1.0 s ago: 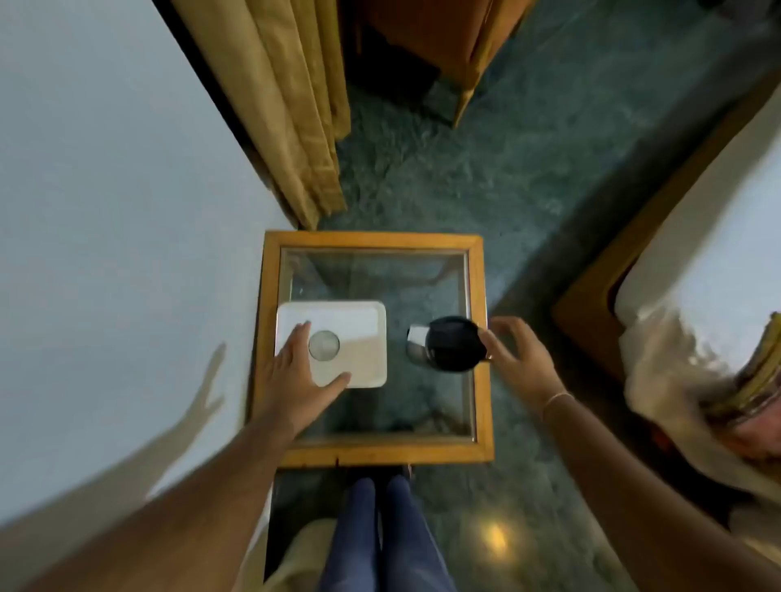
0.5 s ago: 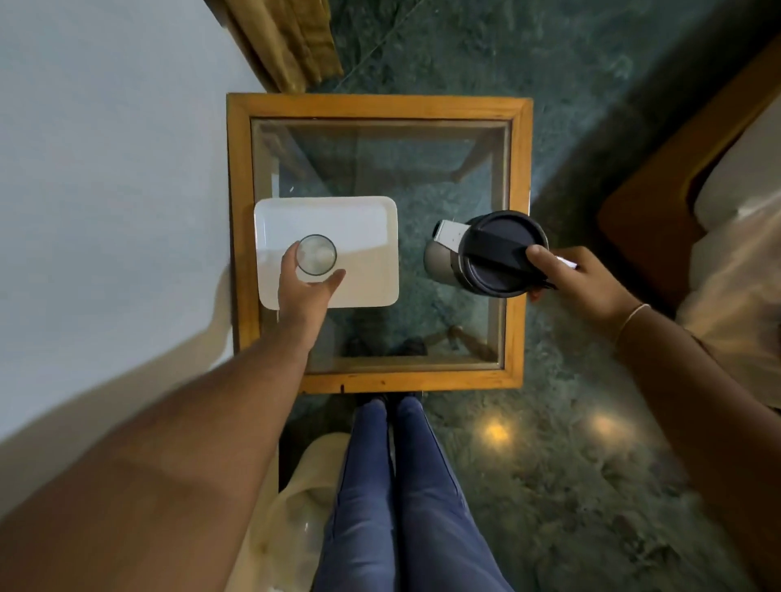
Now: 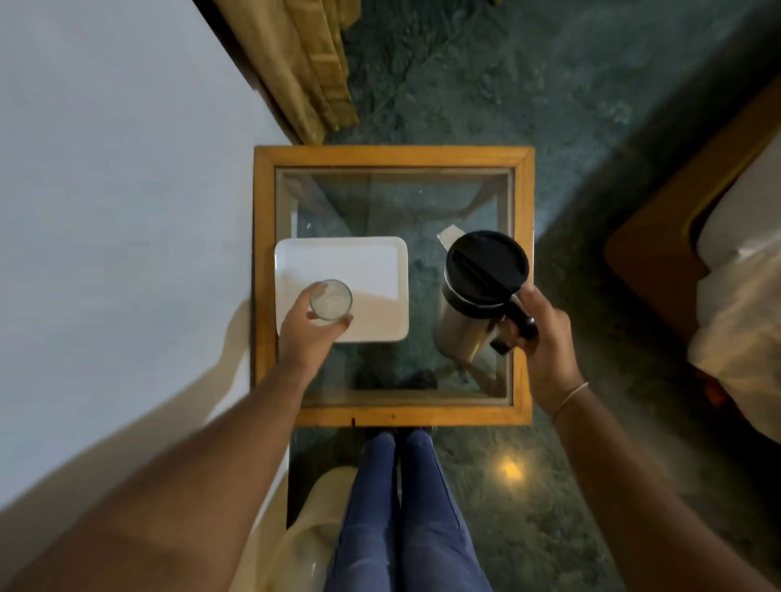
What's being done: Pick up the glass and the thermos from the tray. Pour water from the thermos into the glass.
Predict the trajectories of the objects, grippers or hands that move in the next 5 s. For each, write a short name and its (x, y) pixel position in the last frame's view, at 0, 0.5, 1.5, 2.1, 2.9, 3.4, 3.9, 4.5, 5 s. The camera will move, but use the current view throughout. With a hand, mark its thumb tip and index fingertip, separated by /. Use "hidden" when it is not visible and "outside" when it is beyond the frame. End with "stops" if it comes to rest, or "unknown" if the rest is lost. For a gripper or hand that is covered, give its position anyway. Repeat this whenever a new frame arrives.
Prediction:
clear drinking glass: (330, 302) (304, 202) hidden hidden hidden hidden hidden hidden hidden
steel thermos with black lid: (477, 293) (754, 101) hidden hidden hidden hidden hidden hidden hidden
left hand: (351, 314)/(326, 284) (354, 211)/(298, 165) unknown
right hand: (523, 287)/(503, 322) outside unknown

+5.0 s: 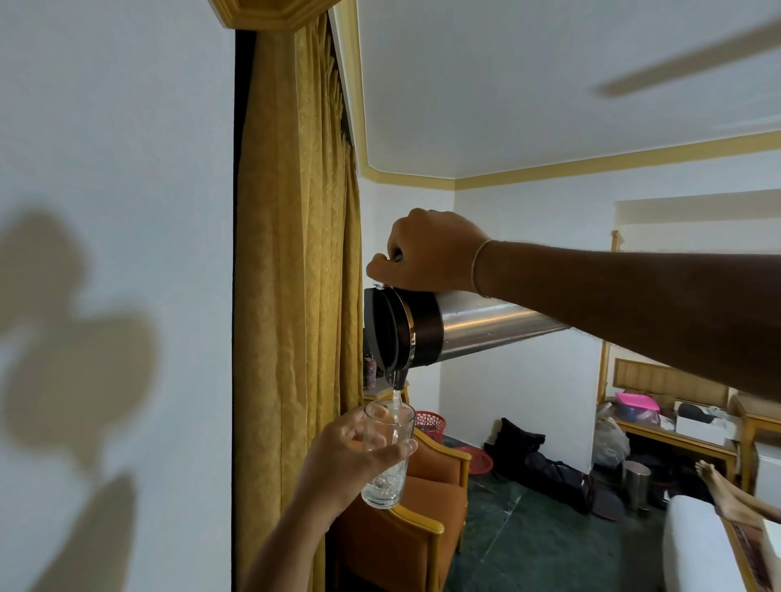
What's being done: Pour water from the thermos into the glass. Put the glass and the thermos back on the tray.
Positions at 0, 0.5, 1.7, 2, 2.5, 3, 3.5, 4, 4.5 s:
clear drinking glass: (386, 454) (383, 453) (384, 439) (384, 436) (390, 439) (373, 450) (350, 583) outside outside
steel thermos with black lid: (464, 322) (458, 321) (454, 325) (457, 324) (465, 336) (475, 404) outside outside outside
left hand: (414, 446)/(389, 417) (411, 444)/(386, 411) (413, 429)/(387, 400) (412, 425)/(388, 396) (417, 431)/(393, 401) (402, 438)/(380, 414) outside/(346, 553) outside outside
right hand: (373, 258)/(419, 271) (368, 255)/(412, 270) (368, 262)/(408, 276) (375, 264)/(412, 277) (380, 270)/(426, 289) (463, 289)/(479, 325) (527, 559)/(520, 579) outside outside

